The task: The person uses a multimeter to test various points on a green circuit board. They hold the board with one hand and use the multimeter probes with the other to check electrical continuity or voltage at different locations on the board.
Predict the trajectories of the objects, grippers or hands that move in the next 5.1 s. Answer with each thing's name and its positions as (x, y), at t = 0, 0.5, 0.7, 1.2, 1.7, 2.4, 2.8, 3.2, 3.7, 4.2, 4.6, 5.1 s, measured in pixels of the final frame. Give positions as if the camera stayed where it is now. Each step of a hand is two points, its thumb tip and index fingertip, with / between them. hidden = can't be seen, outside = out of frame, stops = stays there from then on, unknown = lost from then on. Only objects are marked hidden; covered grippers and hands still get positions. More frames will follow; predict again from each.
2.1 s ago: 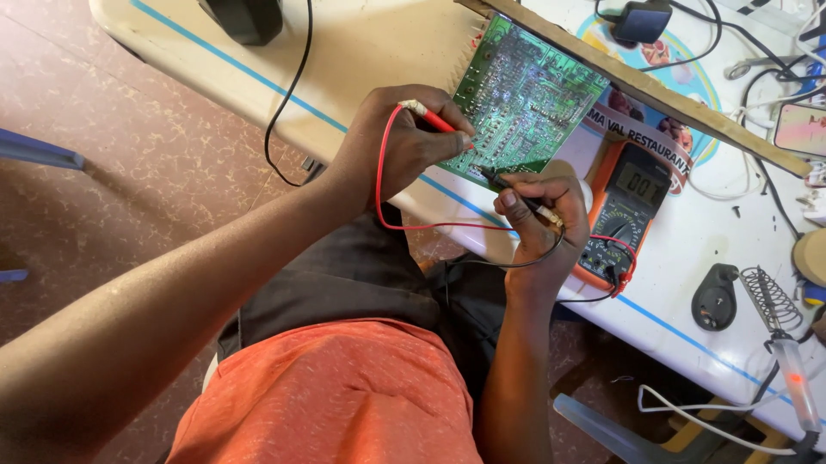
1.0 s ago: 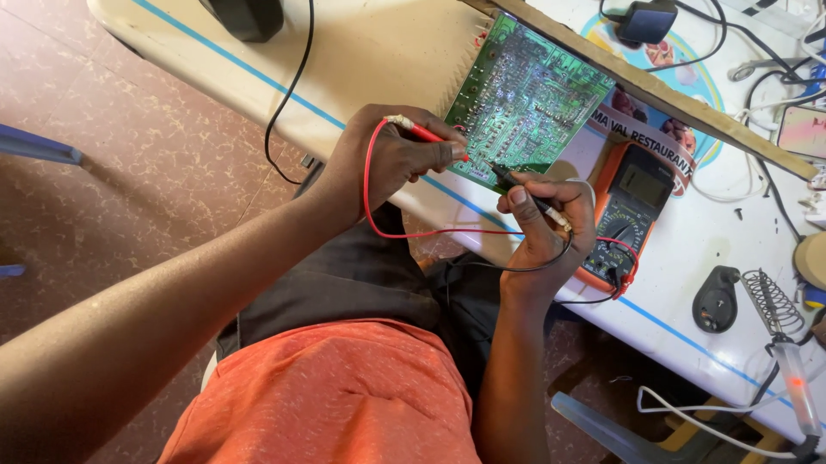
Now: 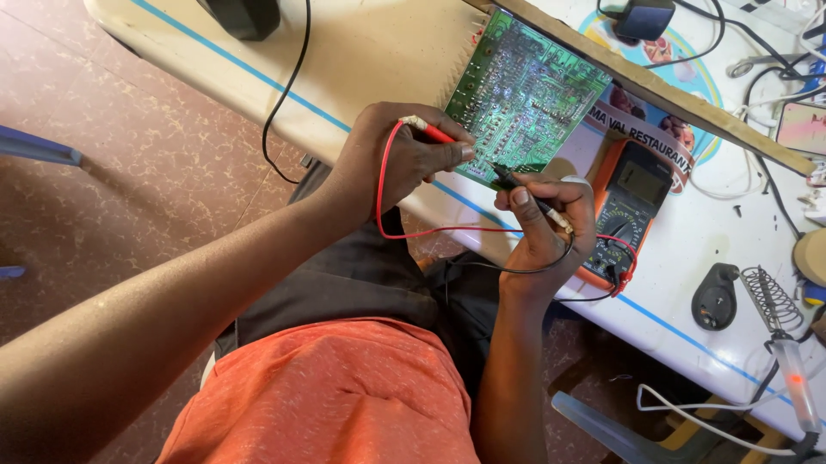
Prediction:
left hand: (464, 146)/(468, 137) (465, 148)/(471, 143) (470, 145)/(478, 136) (473, 148)/(477, 140) (461, 151)/(460, 149) (464, 149)/(465, 147) (472, 141)/(473, 140) (474, 144)/(471, 143) (471, 144)/(471, 146) (480, 145)/(475, 147) stops
right hand: (521, 185)/(536, 193) (520, 192)/(537, 196) (529, 193)/(544, 196) (521, 190)/(539, 195) (515, 190)/(528, 195) (508, 190)/(524, 194) (504, 192)/(522, 195) (500, 193)/(518, 196) (504, 192)/(518, 194) (507, 192)/(521, 197) (511, 192)/(526, 198) (517, 197)/(530, 201)

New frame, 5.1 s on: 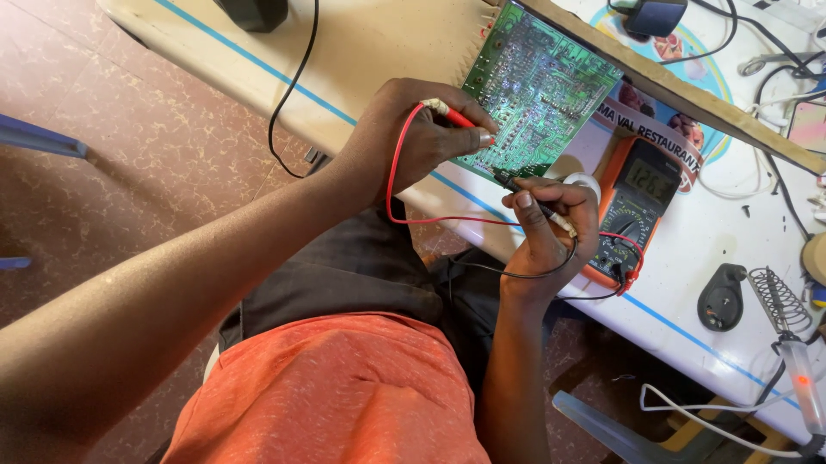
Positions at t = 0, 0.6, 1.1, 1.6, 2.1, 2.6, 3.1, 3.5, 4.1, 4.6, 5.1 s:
red multimeter probe: (460, 119) (458, 123) (465, 126) (463, 129) (463, 129) (480, 129) (479, 134) (477, 129) stops
black multimeter probe: (537, 204) (537, 200) (542, 204) (542, 203) (542, 201) (554, 205) (553, 203) (555, 203) (555, 195) stops
left hand: (492, 137)/(492, 135) (489, 142)/(488, 143) (497, 145)/(495, 140) (495, 149)/(494, 143) (493, 148)/(493, 146) (510, 148)/(508, 147) (504, 152)/(506, 153) (500, 146)/(510, 137) (501, 138)/(511, 128) (503, 138)/(512, 129) (506, 141)/(509, 140)
right hand: (525, 191)/(537, 196) (526, 189)/(538, 194) (530, 190)/(545, 198) (529, 190)/(544, 196) (532, 190)/(549, 196) (544, 195)/(560, 199) (545, 192)/(558, 197) (549, 190)/(564, 198) stops

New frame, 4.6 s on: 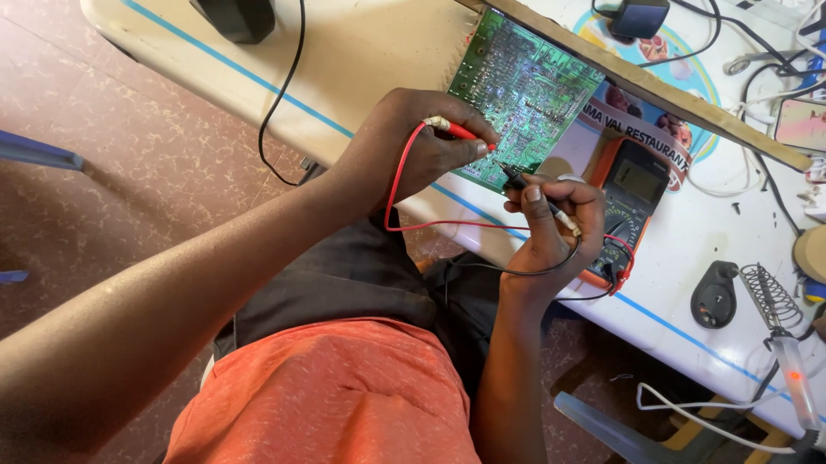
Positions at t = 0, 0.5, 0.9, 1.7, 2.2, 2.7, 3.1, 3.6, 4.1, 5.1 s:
red multimeter probe: (461, 133) (460, 132) (474, 128) (477, 137) (474, 141) (474, 144) (474, 140) (471, 143) (465, 141) (467, 123)
black multimeter probe: (542, 200) (543, 201) (548, 193) (556, 203) (554, 206) (553, 206) (552, 200) (549, 208) (544, 206) (555, 190)
left hand: (485, 144)/(494, 134) (489, 146)/(492, 145) (498, 143)/(504, 138) (499, 154)/(509, 146) (495, 157)/(504, 152) (495, 159)/(505, 152) (497, 156)/(506, 152) (489, 157)/(499, 157) (483, 158)/(495, 156) (496, 140)/(497, 138)
right hand: (534, 185)/(549, 192) (536, 190)/(550, 197) (546, 185)/(557, 190) (550, 195)/(564, 198) (548, 195)/(562, 199) (544, 196)/(559, 200) (544, 190)/(557, 196) (538, 197)/(550, 200) (535, 196)/(548, 200) (559, 182)/(559, 182)

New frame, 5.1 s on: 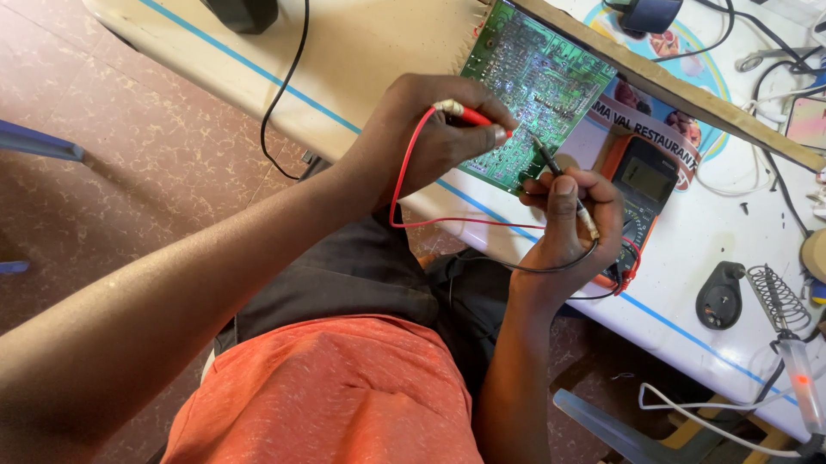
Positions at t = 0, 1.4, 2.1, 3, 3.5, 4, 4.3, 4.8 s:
red multimeter probe: (476, 117) (481, 89) (481, 89) (483, 87) (498, 90) (487, 88) (489, 86) (498, 73)
black multimeter probe: (565, 187) (557, 161) (556, 164) (571, 157) (590, 161) (581, 164) (578, 165) (584, 158)
left hand: (505, 135)/(507, 132) (510, 102)/(521, 103) (507, 102)/(519, 103) (509, 102)/(519, 104) (528, 102)/(538, 105) (518, 101)/(530, 103) (518, 100)/(526, 105) (529, 87)/(543, 80)
right hand: (570, 179)/(569, 179) (560, 158)/(558, 153) (560, 159)/(558, 151) (567, 150)/(574, 146) (591, 157)/(592, 148) (579, 160)/(581, 152) (576, 161)/(578, 153) (577, 149)/(582, 146)

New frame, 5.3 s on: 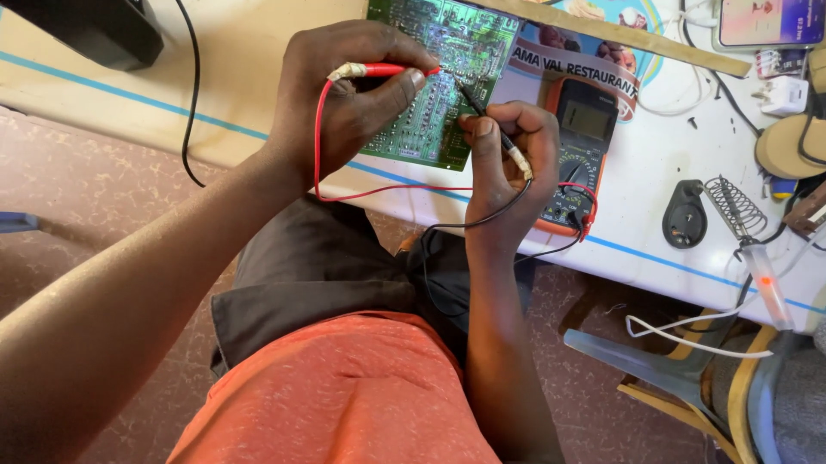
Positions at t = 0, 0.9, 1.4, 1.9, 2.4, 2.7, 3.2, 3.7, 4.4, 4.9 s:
left hand: (421, 74)/(434, 70) (412, 78)/(429, 76) (410, 80)/(425, 82) (404, 86)/(425, 83) (403, 84)/(423, 84) (400, 87)/(421, 83) (400, 86)/(421, 82) (403, 88)/(420, 85) (407, 87)/(423, 87) (401, 89)/(421, 87)
right hand: (488, 121)/(492, 116) (485, 124)/(489, 119) (483, 125)/(487, 124) (475, 127)/(476, 126) (472, 123)/(475, 124) (476, 120)/(478, 122) (470, 121)/(473, 128) (472, 121)/(475, 125) (481, 124)/(485, 125) (482, 129)/(485, 128)

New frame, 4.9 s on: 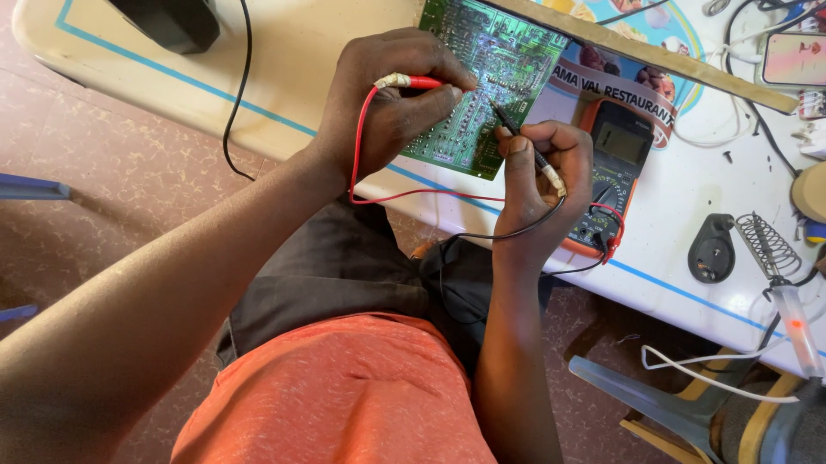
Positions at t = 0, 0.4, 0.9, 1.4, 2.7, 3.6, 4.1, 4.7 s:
red multimeter probe: (425, 82) (428, 81) (430, 81) (429, 82) (433, 73) (436, 71) (441, 68) (458, 53)
black multimeter probe: (529, 147) (534, 145) (536, 146) (535, 147) (535, 140) (543, 129) (541, 132) (532, 130)
left hand: (449, 93)/(469, 93) (457, 91)/(477, 92) (460, 94)/(481, 90) (453, 92)/(477, 90) (466, 77)/(480, 75) (469, 76)/(485, 79) (475, 71)/(488, 71) (495, 65)/(498, 69)
right hand: (524, 139)/(526, 138) (527, 137)/(532, 137) (528, 137)/(531, 138) (529, 138)/(529, 138) (531, 132)/(533, 122) (541, 118)/(537, 115) (540, 121)/(540, 120) (525, 116)/(525, 112)

